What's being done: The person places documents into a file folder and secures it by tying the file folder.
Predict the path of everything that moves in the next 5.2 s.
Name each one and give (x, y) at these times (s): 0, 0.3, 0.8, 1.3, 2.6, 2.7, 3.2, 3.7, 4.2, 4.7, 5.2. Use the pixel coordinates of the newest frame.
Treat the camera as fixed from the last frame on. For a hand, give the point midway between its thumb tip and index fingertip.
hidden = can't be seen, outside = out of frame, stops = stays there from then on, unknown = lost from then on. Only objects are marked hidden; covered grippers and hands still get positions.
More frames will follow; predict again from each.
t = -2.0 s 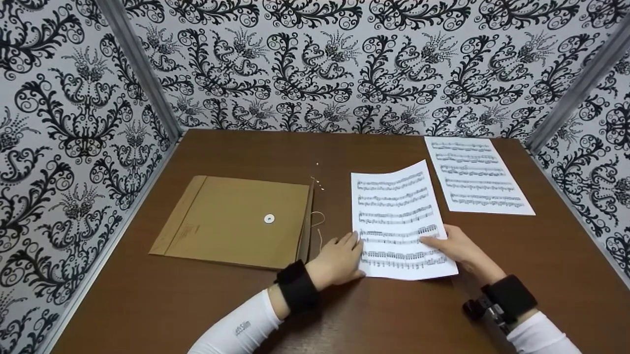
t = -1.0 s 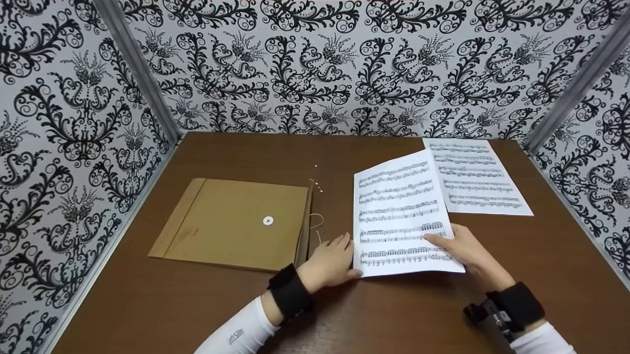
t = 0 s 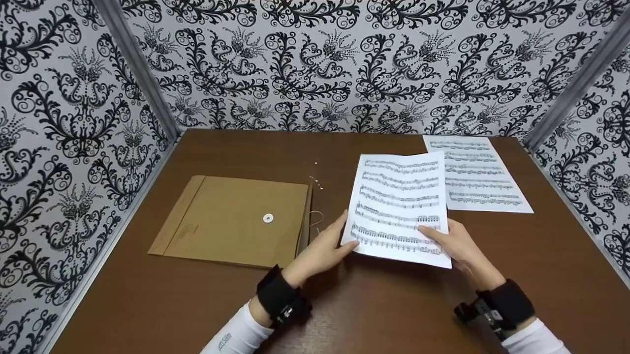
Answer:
white sheet of music: (399, 207) (392, 203) (381, 196) (372, 203) (361, 235) (360, 238) (358, 237) (360, 227) (357, 218) (353, 218) (350, 226)
left hand: (354, 228) (348, 219) (336, 212) (323, 214) (301, 231) (300, 231) (299, 228) (299, 215) (314, 215) (309, 211) (304, 215)
right hand: (419, 226) (410, 223) (400, 221) (403, 213) (421, 213) (421, 214) (422, 218) (427, 216) (425, 217) (418, 222) (414, 225)

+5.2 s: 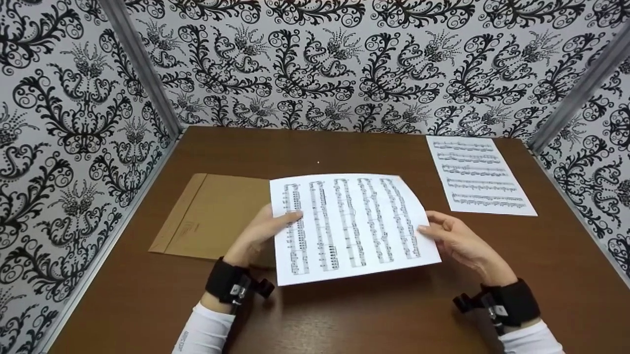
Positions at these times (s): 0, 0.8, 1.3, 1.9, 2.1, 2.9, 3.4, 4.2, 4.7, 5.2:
white sheet of music: (352, 226) (351, 236) (354, 237) (355, 238) (355, 238) (364, 232) (366, 226) (370, 224) stops
right hand: (417, 227) (405, 222) (401, 225) (398, 232) (398, 232) (408, 227) (406, 222) (407, 216) (410, 215) (409, 211)

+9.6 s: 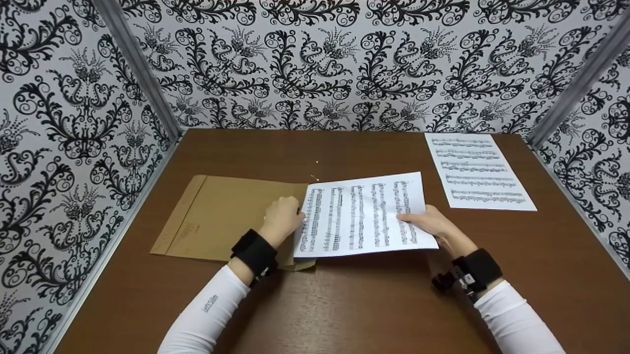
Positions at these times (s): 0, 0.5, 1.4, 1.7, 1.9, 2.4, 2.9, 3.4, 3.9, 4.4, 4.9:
white sheet of music: (364, 216) (361, 219) (348, 222) (340, 222) (333, 222) (321, 221) (314, 221) stops
right hand: (398, 218) (395, 222) (384, 223) (377, 222) (371, 220) (357, 219) (348, 218) (340, 217) (333, 214) (328, 215) (323, 214)

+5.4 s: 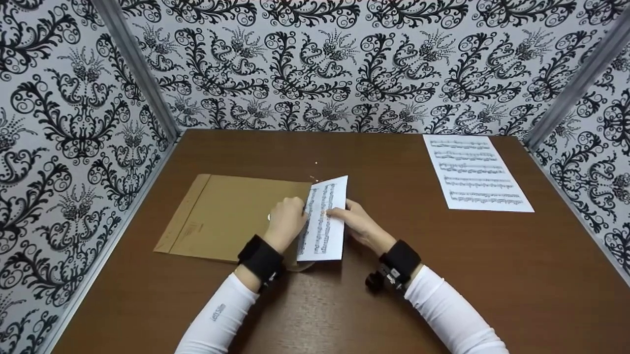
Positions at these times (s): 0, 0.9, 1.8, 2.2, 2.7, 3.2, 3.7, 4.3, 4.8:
white sheet of music: (316, 221) (315, 223) (316, 225) (314, 225) (312, 224) (309, 224) (306, 226) (301, 232) hidden
right hand: (328, 211) (330, 215) (329, 220) (326, 223) (316, 222) (309, 223) (305, 224) (300, 222) (295, 221)

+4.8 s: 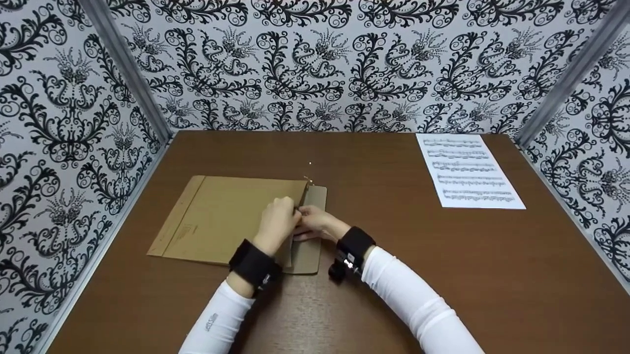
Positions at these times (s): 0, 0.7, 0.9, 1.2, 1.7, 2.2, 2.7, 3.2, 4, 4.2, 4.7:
left hand: (296, 218) (298, 214) (299, 214) (298, 215) (298, 218) (301, 221) (303, 227) (320, 221) (361, 237) (362, 243) (362, 258)
right hand: (290, 222) (290, 221) (291, 221) (294, 223) (310, 221) (321, 224) (349, 215) (412, 197) (490, 191) (494, 193) (486, 197)

